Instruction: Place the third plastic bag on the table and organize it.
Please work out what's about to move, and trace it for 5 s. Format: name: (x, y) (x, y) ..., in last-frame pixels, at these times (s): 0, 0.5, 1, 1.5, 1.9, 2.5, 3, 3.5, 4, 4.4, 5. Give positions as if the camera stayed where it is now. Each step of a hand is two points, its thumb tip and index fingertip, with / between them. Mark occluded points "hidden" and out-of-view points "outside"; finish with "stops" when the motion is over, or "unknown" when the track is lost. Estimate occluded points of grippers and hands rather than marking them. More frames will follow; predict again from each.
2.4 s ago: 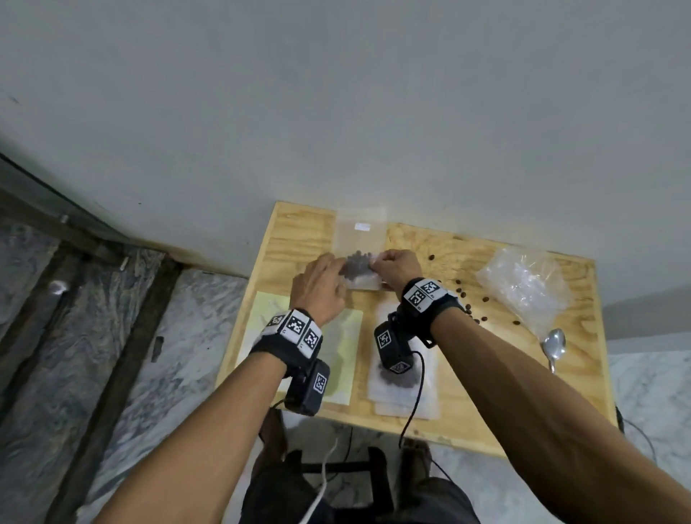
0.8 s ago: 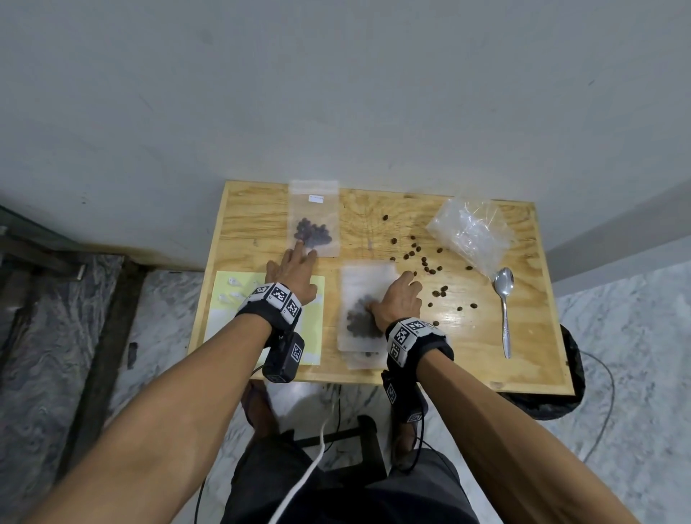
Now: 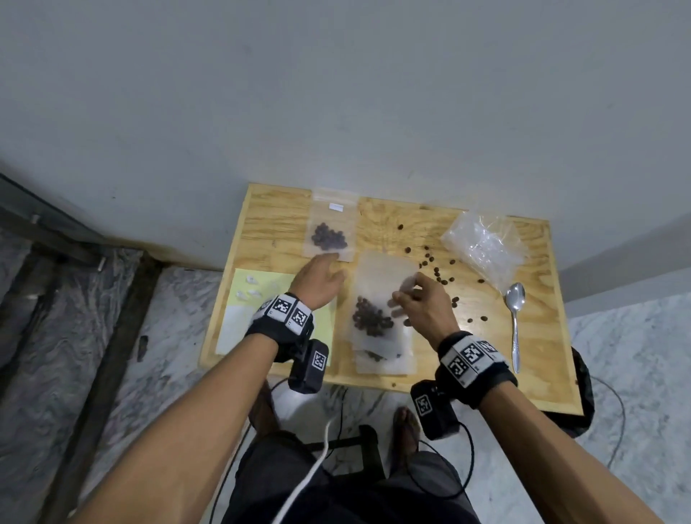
frosted zip bag of coffee beans: (380, 304) (260, 289) (203, 312) (246, 290) (311, 267) (328, 261) (326, 248) (331, 212) stops
frosted zip bag of coffee beans: (383, 364) (383, 364) (383, 364) (383, 364) (383, 364) (383, 364) (383, 364) (383, 364) (383, 364) (381, 312) (385, 304)
small white sticker label: hidden hidden hidden (286, 251) (319, 240) (332, 234) (332, 227) (335, 197) (337, 204) stops
left hand: (344, 269)/(337, 254) (257, 274)/(261, 273) (197, 298)/(203, 301) (244, 276)/(248, 275) (311, 248)/(320, 254) (320, 241)/(325, 242) (321, 225)/(316, 240) (322, 255)/(328, 229) (328, 274)/(332, 240) stops
right hand: (400, 293)/(400, 292) (303, 253)/(301, 267) (279, 284)/(282, 285) (281, 251)/(287, 257) (321, 238)/(325, 242) (340, 238)/(359, 218) (345, 253)/(347, 246) (348, 236)/(344, 231) (383, 256)/(401, 255) (378, 310)/(418, 289) (400, 300)/(411, 296)

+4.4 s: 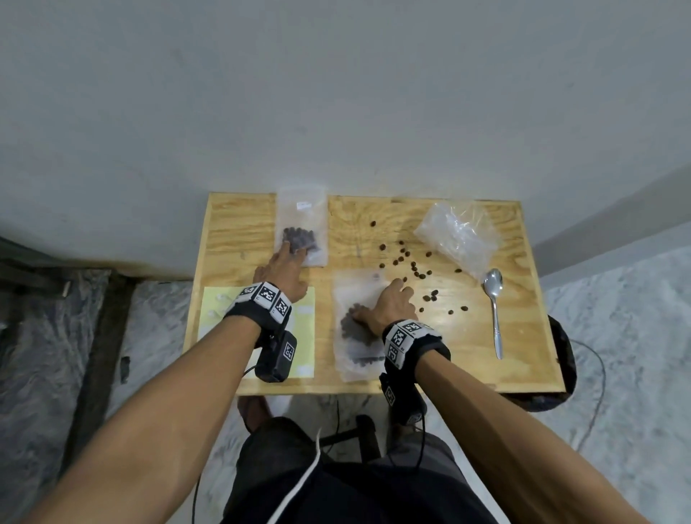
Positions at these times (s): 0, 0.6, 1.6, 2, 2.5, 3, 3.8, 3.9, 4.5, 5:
frosted zip bag of coffee beans: (357, 322) (360, 314) (268, 309) (184, 354) (159, 363) (184, 336) (288, 279) (291, 277) (295, 270) (300, 221)
small white sticker label: hidden hidden hidden hidden hidden (215, 271) (289, 240) (294, 237) (298, 239) (305, 199)
left hand: (301, 283)/(302, 248) (299, 285)/(301, 250) (254, 271)/(261, 274) (178, 328)/(176, 324) (157, 340)/(154, 338) (159, 296)/(169, 303) (277, 231)/(286, 242) (277, 227)/(286, 237) (286, 240)/(287, 248) (295, 264)/(299, 234)
right hand: (358, 314)/(396, 287) (379, 302)/(390, 295) (301, 280)/(302, 280) (257, 300)/(251, 306) (220, 299)/(232, 295) (204, 275)/(213, 278) (292, 241)/(335, 209) (296, 237)/(336, 205) (316, 264)/(317, 261) (315, 231)/(315, 231)

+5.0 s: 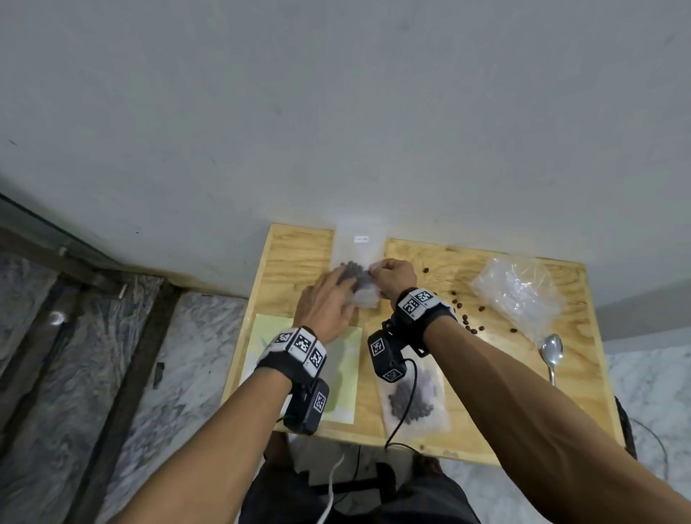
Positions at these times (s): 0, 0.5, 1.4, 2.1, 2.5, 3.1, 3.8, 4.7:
frosted zip bag of coffee beans: (412, 393) (412, 393) (417, 389) (242, 361) (218, 374) (263, 358) (363, 337) (364, 328)
small white sticker label: hidden hidden hidden hidden hidden (287, 310) (362, 290) (369, 294)
left hand: (348, 304)/(355, 275) (345, 329)/(356, 292) (360, 324)/(355, 295) (232, 335)/(234, 336) (209, 353)/(214, 354) (253, 330)/(256, 328) (356, 302)/(366, 306) (363, 302)/(359, 306)
right hand: (370, 272)/(370, 273) (407, 308)/(423, 308) (426, 358)/(423, 356) (286, 324)/(291, 328) (281, 344)/(287, 344) (284, 316)/(295, 320) (371, 297)/(398, 281) (380, 301)/(391, 279)

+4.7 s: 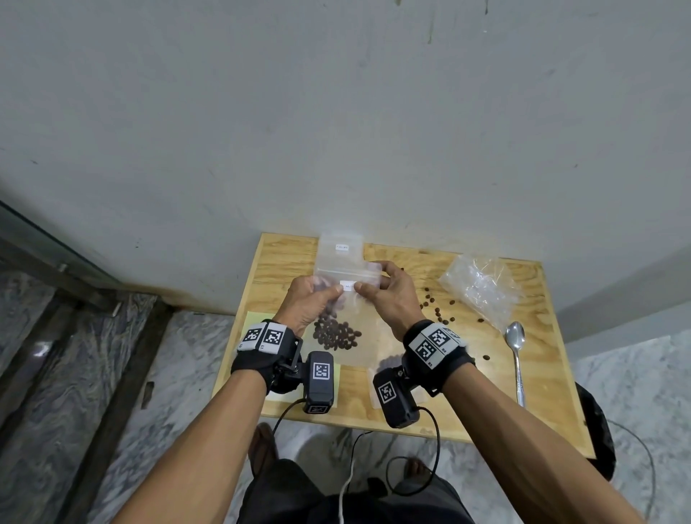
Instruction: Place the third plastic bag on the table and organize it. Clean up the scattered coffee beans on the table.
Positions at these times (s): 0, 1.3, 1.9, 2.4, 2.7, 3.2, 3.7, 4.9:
frosted zip bag of coffee beans: (343, 312) (337, 264) stops
frosted zip bag of coffee beans: (389, 362) (393, 354) (391, 357) (309, 332) (218, 358) (185, 372) (262, 344) (388, 322)
small white sticker label: (349, 286) (341, 248) stops
small white sticker label: hidden hidden hidden hidden hidden hidden (298, 302) (387, 301)
left hand: (341, 288)/(338, 292) (325, 315)/(341, 289) (326, 316)/(340, 287) (313, 312)/(314, 320) (221, 337)/(226, 340) (193, 348)/(194, 357) (273, 318)/(277, 318) (391, 299)/(386, 305)
right hand: (356, 286)/(366, 268) (385, 343)/(411, 324) (396, 369)/(414, 350) (336, 322)/(336, 325) (273, 327)/(275, 332) (257, 334)/(261, 336) (301, 301)/(307, 307) (389, 305)/(404, 292)

